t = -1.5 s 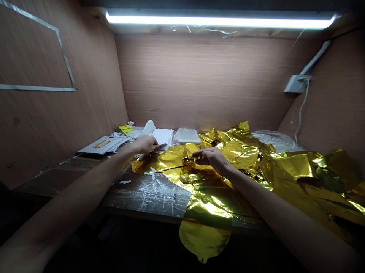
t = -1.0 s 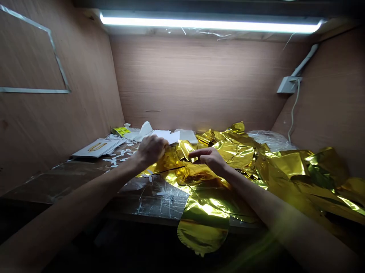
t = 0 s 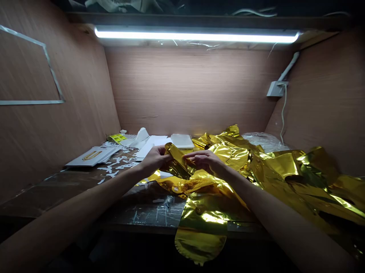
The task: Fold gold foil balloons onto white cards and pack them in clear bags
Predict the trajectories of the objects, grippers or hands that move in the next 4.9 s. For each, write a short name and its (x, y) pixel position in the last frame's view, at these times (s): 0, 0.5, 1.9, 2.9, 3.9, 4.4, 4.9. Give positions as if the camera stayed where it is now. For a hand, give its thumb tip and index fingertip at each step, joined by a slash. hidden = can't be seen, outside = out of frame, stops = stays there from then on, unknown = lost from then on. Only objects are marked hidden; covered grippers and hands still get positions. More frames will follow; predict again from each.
gold foil balloon: (179, 161) (176, 180) (181, 179) (184, 182) (180, 182) stops
left hand: (180, 156)/(177, 155) (179, 176)/(177, 169) (181, 179)/(177, 168) (177, 181)/(190, 184) (174, 173)/(183, 177) (164, 182)/(182, 183) (178, 170)/(180, 179)
right hand: (193, 162)/(184, 157) (181, 174)/(177, 165) (185, 167)/(186, 167) (185, 167)/(188, 169) (185, 174)/(184, 176) (186, 190)/(182, 181) (186, 190)/(181, 179)

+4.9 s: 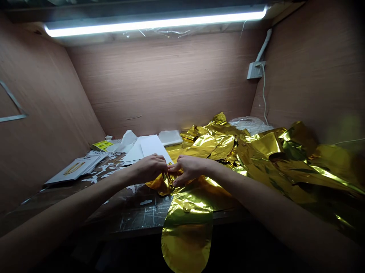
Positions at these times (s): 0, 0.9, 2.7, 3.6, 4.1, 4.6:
gold foil balloon: (167, 179) (172, 177) (168, 175) (161, 173) (159, 167) (157, 169)
left hand: (164, 169)/(168, 177) (167, 173)/(175, 169) (173, 185)/(177, 183) (165, 184)/(168, 172) (162, 174)/(165, 161) (159, 175)/(162, 165)

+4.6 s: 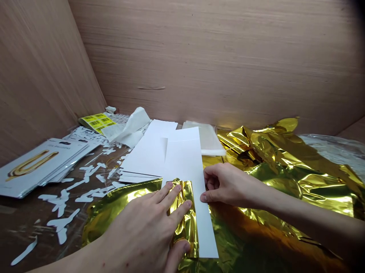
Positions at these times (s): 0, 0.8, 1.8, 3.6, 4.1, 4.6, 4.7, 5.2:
white printed card: (186, 173) (192, 214) (180, 219) (346, 134) (297, 148) (227, 227) (219, 231) (218, 235)
clear plastic bag: hidden hidden hidden (221, 149) (202, 123) (165, 118) (164, 135) (134, 139)
left hand: (190, 244)/(194, 206) (190, 250)/(205, 230) (183, 198)/(175, 181) (211, 155)/(195, 155) (213, 114)/(209, 118) (163, 137)/(161, 132) (160, 149)/(157, 143) (160, 165)/(165, 162)
right hand: (203, 202)/(210, 193) (207, 181)/(200, 189) (188, 204)/(181, 172) (301, 147)/(297, 163) (276, 157)/(276, 161) (232, 210)/(242, 211) (229, 217)/(229, 210) (239, 223)/(233, 205)

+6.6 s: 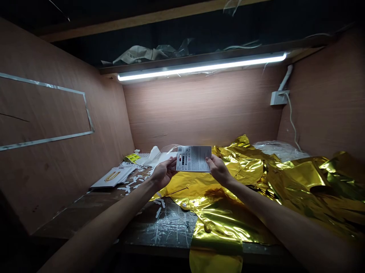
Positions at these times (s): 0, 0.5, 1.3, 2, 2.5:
white printed card: (194, 159) (196, 155) (196, 154) (190, 160) (187, 159)
clear plastic bag: (173, 152) (174, 150) (173, 150) (174, 152) (181, 156)
left hand: (173, 158)/(180, 157) (173, 158)/(179, 156) (174, 156)/(181, 154) (176, 158)/(177, 157) (182, 160)/(184, 159)
right hand: (206, 157)/(206, 162) (208, 154)/(210, 159) (209, 154)/(210, 160) (197, 161)/(198, 163) (196, 162)/(197, 163)

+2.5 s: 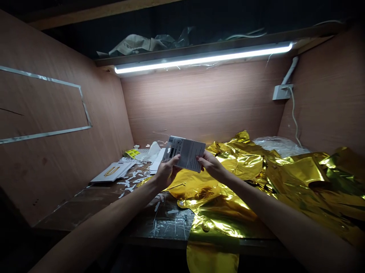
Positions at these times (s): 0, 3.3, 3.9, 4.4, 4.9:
white printed card: (185, 154) hidden (171, 154) (171, 156) (175, 160)
clear plastic bag: (180, 152) hidden (173, 155) (173, 157) (177, 161)
thin white straw: hidden (227, 129) (195, 149) (195, 149) (191, 157)
right hand: (195, 157)/(196, 158) (232, 127)/(234, 125) (205, 145)/(207, 143) (206, 149)/(205, 147) (198, 161)/(195, 154)

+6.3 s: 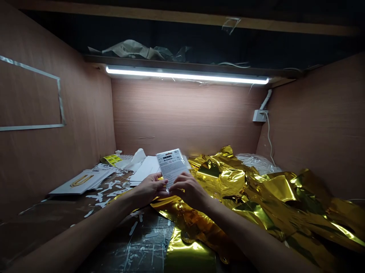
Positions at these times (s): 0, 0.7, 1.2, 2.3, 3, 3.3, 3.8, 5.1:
white printed card: (173, 168) (172, 175) (165, 169) (168, 194) (164, 199) (165, 197) (164, 190) (88, 177)
clear plastic bag: (173, 169) (172, 175) (165, 169) (168, 194) (164, 199) (165, 197) (164, 190) (88, 177)
left hand: (172, 182)/(174, 176) (172, 186)/(168, 186) (162, 178)/(159, 177) (166, 207)/(162, 214) (154, 212)/(161, 215) (154, 214)/(162, 202) (161, 205)/(174, 196) (68, 183)/(73, 182)
right hand: (170, 193)/(169, 194) (178, 198)/(172, 198) (219, 154)/(222, 153) (183, 200)/(180, 205) (182, 203)/(177, 201) (182, 201)/(178, 201) (180, 192)/(174, 194) (108, 184)/(106, 174)

